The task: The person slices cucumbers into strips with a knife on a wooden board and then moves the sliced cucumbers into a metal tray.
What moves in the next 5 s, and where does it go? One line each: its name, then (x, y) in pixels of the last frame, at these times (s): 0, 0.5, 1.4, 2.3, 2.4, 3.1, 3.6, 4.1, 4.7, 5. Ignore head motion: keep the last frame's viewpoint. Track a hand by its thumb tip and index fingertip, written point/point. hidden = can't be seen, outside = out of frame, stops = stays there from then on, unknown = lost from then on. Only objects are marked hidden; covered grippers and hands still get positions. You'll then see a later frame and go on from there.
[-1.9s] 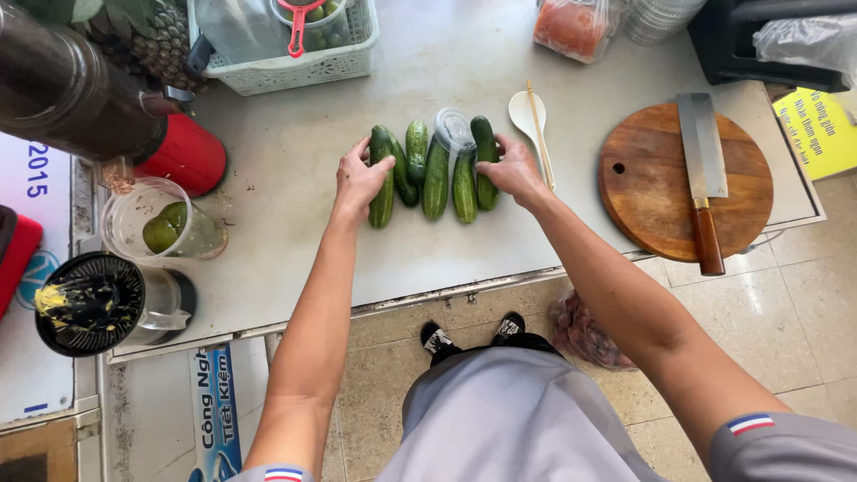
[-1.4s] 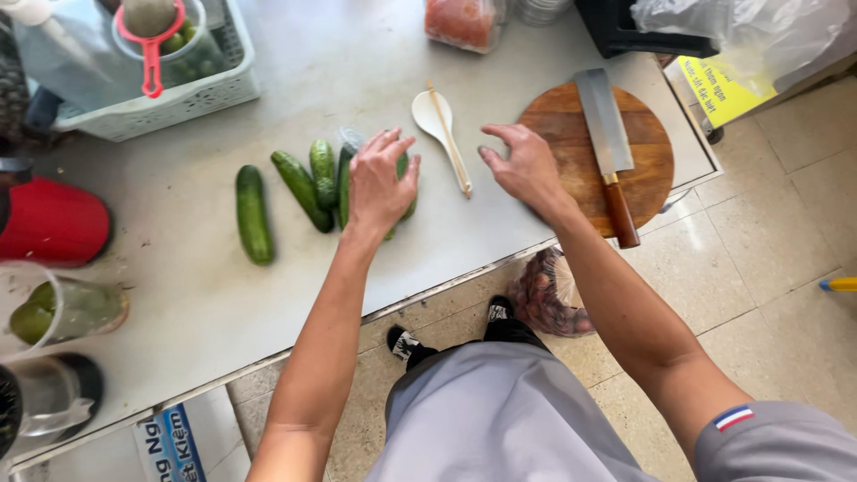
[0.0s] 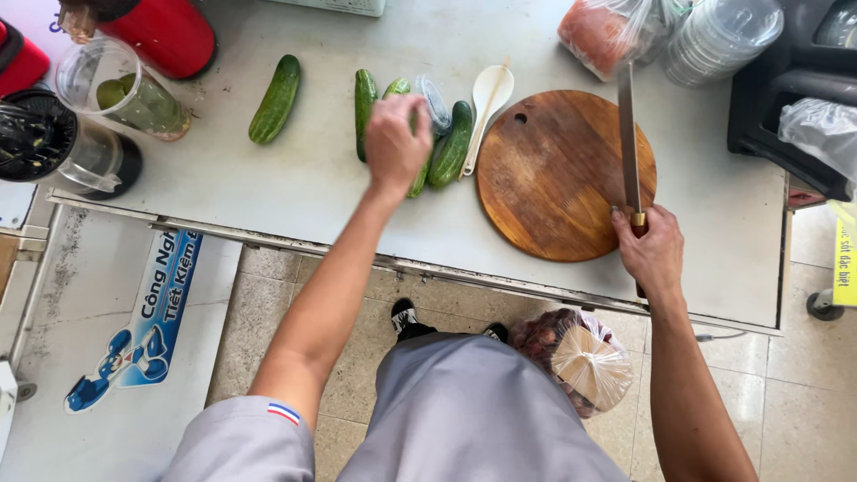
round wooden cutting board: (565, 175) (599, 179) stops
cleaver with wooden handle: (631, 174) (667, 205) (651, 210) (644, 217) (671, 235) (665, 222) (654, 232) (702, 258) (688, 216) (684, 202)
short green cucumber: (396, 96) (440, 41) (574, 176) (567, 177) (580, 155) (584, 184) (583, 182) (580, 172) (614, 173) (610, 171)
left hand: (421, 105)/(422, 103) (460, 44)/(448, 21) (581, 188)/(604, 184) (568, 185)/(599, 157) (589, 169)/(594, 131) (587, 198)/(605, 182) (586, 196)/(604, 184) (557, 178)/(582, 146) (613, 175)/(615, 160) (608, 170)/(608, 154)
right hand: (614, 211)/(634, 227) (631, 253)/(644, 260) (615, 256)/(617, 243) (614, 261)/(606, 253) (630, 273)/(627, 263) (613, 269)/(617, 255) (605, 279)/(609, 265) (646, 292)/(651, 280) (631, 259)/(651, 245) (668, 218)/(659, 206)

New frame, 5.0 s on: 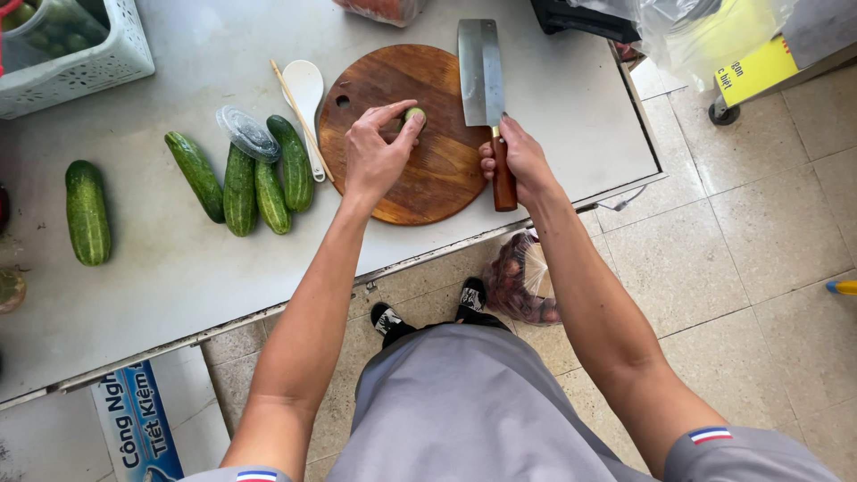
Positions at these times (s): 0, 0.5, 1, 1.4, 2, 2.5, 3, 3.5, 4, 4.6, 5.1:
cleaver with wooden handle: (486, 104) (483, 124) (442, 128) (437, 132) (432, 142) (422, 150) (464, 134) (424, 157) (430, 135) (468, 153) (440, 160)
short green cucumber: (412, 122) (417, 120) (415, 124) (409, 125) (407, 124) (395, 116) (416, 135) stops
slender green cucumber: (272, 195) (272, 195) (272, 195) (272, 195) (272, 195) (272, 195) (272, 195) (264, 209) (258, 219) (326, 188) (374, 170)
wooden chopsticks: (303, 120) (303, 120) (303, 120) (303, 120) (303, 120) (303, 120) (275, 120) (279, 147) stops
left hand: (417, 119)/(412, 106) (411, 115)/(406, 109) (418, 124)/(412, 120) (413, 126)/(405, 122) (407, 126)/(402, 123) (386, 123)/(389, 119) (362, 118)/(356, 108) (292, 176)/(290, 174) (300, 224)/(282, 232) (355, 215)/(338, 187) (399, 169)/(403, 147)
right hand: (503, 119)/(494, 113) (491, 192)/(499, 155) (467, 188)/(469, 171) (462, 191)/(463, 167) (459, 199)/(461, 172) (439, 190)/(447, 174) (483, 172)/(480, 176) (458, 191)/(453, 190) (451, 170)/(455, 164) (481, 192)/(482, 177) (462, 210)/(464, 199)

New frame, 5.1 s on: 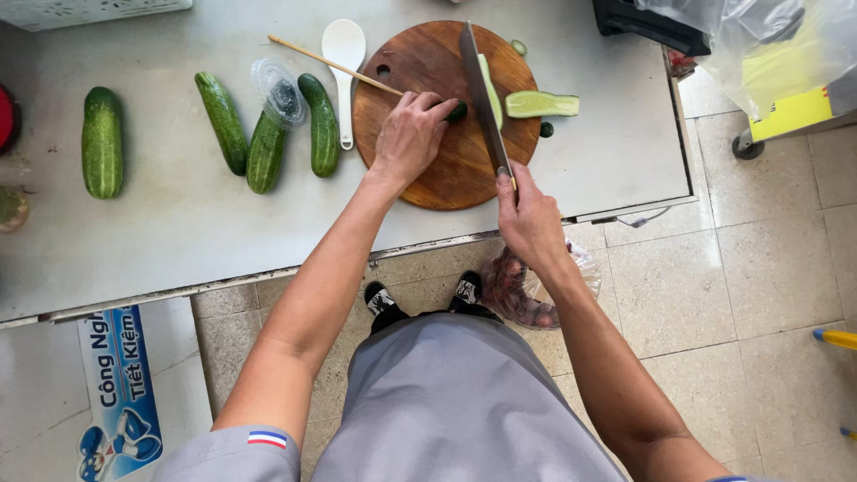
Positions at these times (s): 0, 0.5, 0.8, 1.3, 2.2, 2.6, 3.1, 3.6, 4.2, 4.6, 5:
cleaver with wooden handle: (490, 123) (486, 131) (482, 124) (502, 140) (493, 143) (485, 134) (484, 92) (501, 106) (438, 129) (443, 140) (433, 139)
slender green cucumber: (431, 115) (436, 109) (435, 108) (437, 112) (442, 111) (424, 107) (356, 105) (356, 105) (358, 98) (376, 102) (405, 95)
left hand: (444, 123)/(454, 101) (449, 112)/(463, 104) (445, 120)/(461, 98) (423, 114)/(405, 97) (456, 125)/(467, 105) (436, 119)/(448, 99) (446, 104)/(452, 79) (499, 53)/(514, 55) (358, 105)/(343, 73) (389, 109)/(380, 77) (410, 83)/(403, 64)
right hand: (501, 180)/(503, 170) (496, 188)/(503, 171) (487, 168)/(493, 156) (505, 188)/(512, 170) (503, 206)/(511, 182) (490, 184)/(499, 162) (490, 172)/(509, 136) (496, 176)/(529, 131) (449, 193)/(456, 178) (441, 192)/(455, 175) (427, 199)/(439, 179)

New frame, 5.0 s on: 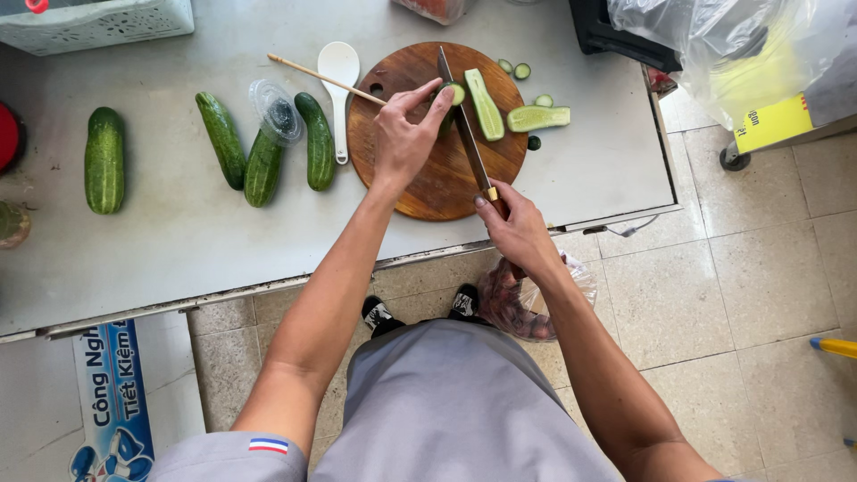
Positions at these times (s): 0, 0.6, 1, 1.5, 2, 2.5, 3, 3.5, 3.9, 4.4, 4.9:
cleaver with wooden handle: (473, 145) (464, 117) (455, 124) (458, 138) (461, 148) (459, 151) (467, 142) (488, 142) (480, 147) (460, 156) (458, 163)
slender green cucumber: (449, 104) (437, 111) (431, 114) (427, 115) (434, 112) (439, 113) (428, 155) (441, 154) stops
wooden chopsticks: (329, 80) (329, 80) (329, 80) (329, 80) (329, 80) (329, 80) (329, 80) (332, 96) (299, 103) stops
left hand: (452, 92)/(437, 79) (438, 108)/(424, 101) (432, 111)/(419, 106) (427, 110)/(414, 105) (428, 109)/(416, 105) (426, 115)/(418, 108) (430, 141)/(417, 142) (402, 130)/(398, 120) (449, 148)/(434, 126) (444, 154)/(441, 129) (440, 156)/(434, 134)
right hand: (476, 201)/(482, 182) (486, 177)/(484, 154) (477, 180)/(475, 158) (483, 199)/(482, 174) (479, 203)/(481, 185) (477, 194)/(480, 200) (486, 194)/(484, 190) (500, 190)/(502, 180) (491, 194)/(496, 173) (484, 204)/(488, 186) (486, 213)/(489, 194)

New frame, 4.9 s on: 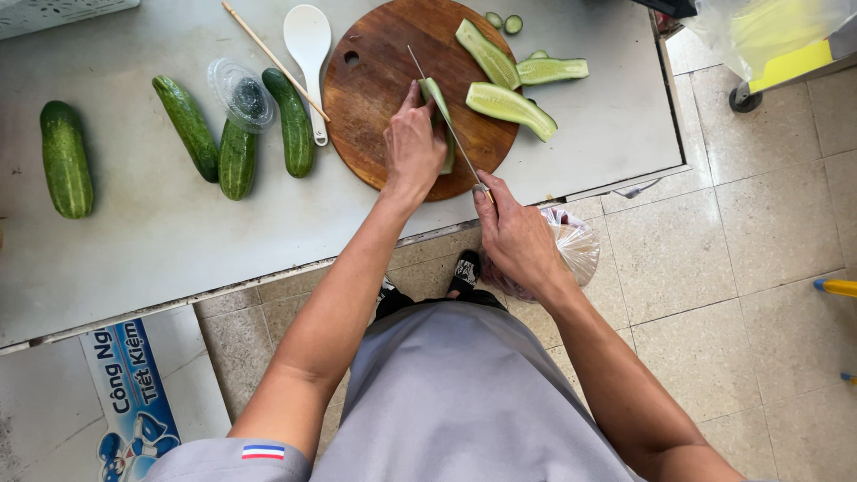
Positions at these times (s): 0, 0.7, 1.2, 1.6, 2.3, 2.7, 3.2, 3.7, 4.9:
cleaver with wooden handle: (455, 139) (459, 132) (461, 134) (474, 163) (465, 148) (470, 157) (449, 137) (456, 161) (461, 153)
left hand: (438, 126)/(434, 101) (436, 128)/(438, 98) (434, 132)/(437, 104) (435, 131)/(434, 105) (437, 135)/(438, 105) (428, 135)/(425, 100) (425, 134)/(425, 104) (414, 133)/(416, 101) (421, 130)/(418, 102)
right hand: (480, 197)/(486, 175) (486, 192)/(486, 178) (484, 185)/(485, 174) (498, 207)/(500, 194) (485, 195)/(486, 189) (495, 206)/(496, 194) (477, 194)/(479, 186) (480, 209)/(482, 202) (486, 202)/(489, 192)

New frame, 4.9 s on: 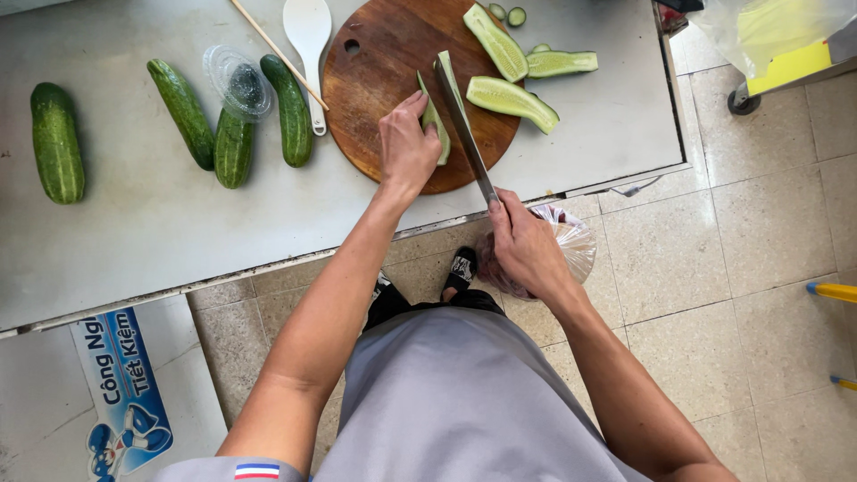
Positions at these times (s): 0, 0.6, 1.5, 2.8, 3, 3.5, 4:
cleaver with wooden handle: (473, 153) (467, 158) (459, 145) (473, 146) (454, 134) (455, 138) (460, 138)
right hand: (496, 204)/(497, 193) (486, 205)/(488, 197) (483, 198)/(482, 186) (494, 199)/(498, 189) (479, 192)/(480, 183) (472, 186)/(474, 180) (480, 194)/(482, 186)

